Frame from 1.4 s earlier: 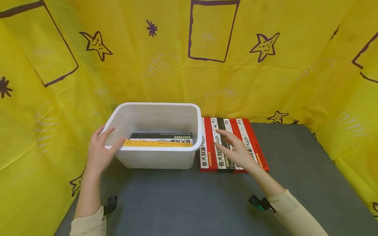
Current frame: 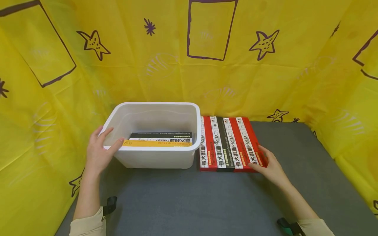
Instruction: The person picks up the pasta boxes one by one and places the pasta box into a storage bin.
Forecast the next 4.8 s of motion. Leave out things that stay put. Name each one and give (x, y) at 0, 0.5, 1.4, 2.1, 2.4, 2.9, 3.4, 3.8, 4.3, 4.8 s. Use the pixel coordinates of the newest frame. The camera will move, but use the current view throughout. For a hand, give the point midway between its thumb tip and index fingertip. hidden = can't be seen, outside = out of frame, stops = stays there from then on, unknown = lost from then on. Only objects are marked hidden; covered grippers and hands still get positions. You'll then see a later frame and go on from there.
red pasta box: (250, 141) (250, 141) (249, 141) (250, 141) (252, 141) (253, 139) (255, 138) (257, 137) (260, 136) (265, 134)
right hand: (253, 155) (258, 160) (253, 161) (257, 161) (259, 159) (261, 155) (264, 149) (267, 147) (273, 144) (280, 141)

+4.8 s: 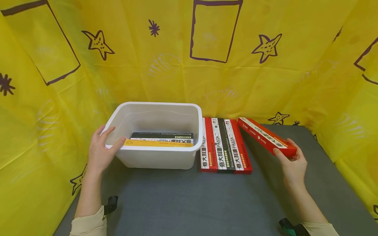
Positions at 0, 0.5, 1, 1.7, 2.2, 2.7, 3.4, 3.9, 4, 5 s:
red pasta box: (266, 136) (258, 131) (247, 126) (224, 126) (211, 126) (198, 125) (186, 128) (180, 127) (180, 127) (162, 134)
right hand: (281, 144) (280, 139) (277, 134) (257, 130) (241, 127) (223, 122) (206, 120) (202, 119) (202, 119) (205, 129)

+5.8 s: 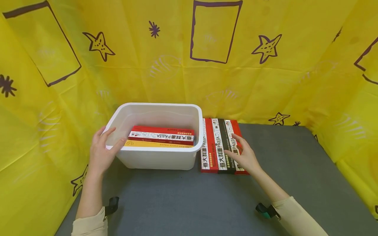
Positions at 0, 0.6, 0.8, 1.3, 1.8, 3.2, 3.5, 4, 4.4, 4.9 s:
red pasta box: (236, 142) (236, 142) (236, 142) (237, 144) (237, 144) (240, 141) (241, 141) (242, 140) (245, 138) (248, 133)
right hand: (227, 143) (244, 156) (245, 158) (241, 162) (237, 163) (244, 157) (246, 154) (249, 151) (254, 149) (261, 144)

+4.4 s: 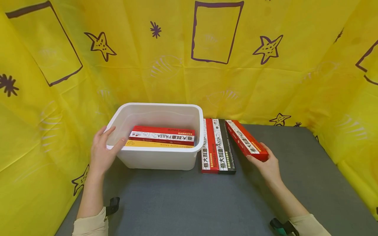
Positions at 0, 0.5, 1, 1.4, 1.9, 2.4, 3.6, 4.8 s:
red pasta box: (246, 139) (249, 133) (242, 128) (229, 129) (211, 134) (203, 136) (185, 135) (168, 137)
right hand: (254, 149) (262, 145) (262, 142) (254, 142) (241, 139) (237, 135) (216, 125) (199, 132)

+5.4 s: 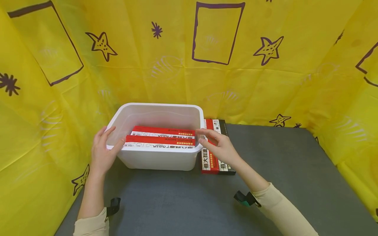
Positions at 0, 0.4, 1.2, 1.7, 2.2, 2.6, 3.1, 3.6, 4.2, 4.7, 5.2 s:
black pasta box: (223, 141) (223, 141) (223, 141) (222, 144) (223, 143) (222, 144) (222, 144) (223, 144) (226, 143) (229, 141) (231, 139)
right hand: (196, 137) (207, 137) (225, 149) (225, 156) (225, 159) (220, 161) (221, 162) (221, 161) (229, 158) (233, 153) (237, 149)

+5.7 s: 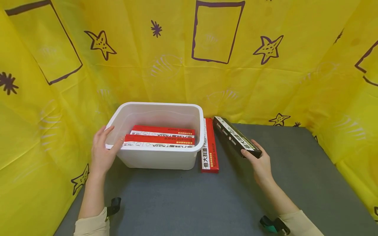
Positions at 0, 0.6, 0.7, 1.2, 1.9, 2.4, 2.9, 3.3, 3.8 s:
black pasta box: (237, 136) (233, 127) (233, 125) (220, 126) (205, 128) (196, 129) (192, 128) (188, 126) (182, 124)
right hand: (246, 145) (252, 139) (252, 138) (244, 137) (230, 132) (224, 127) (220, 126) (214, 123) (208, 120)

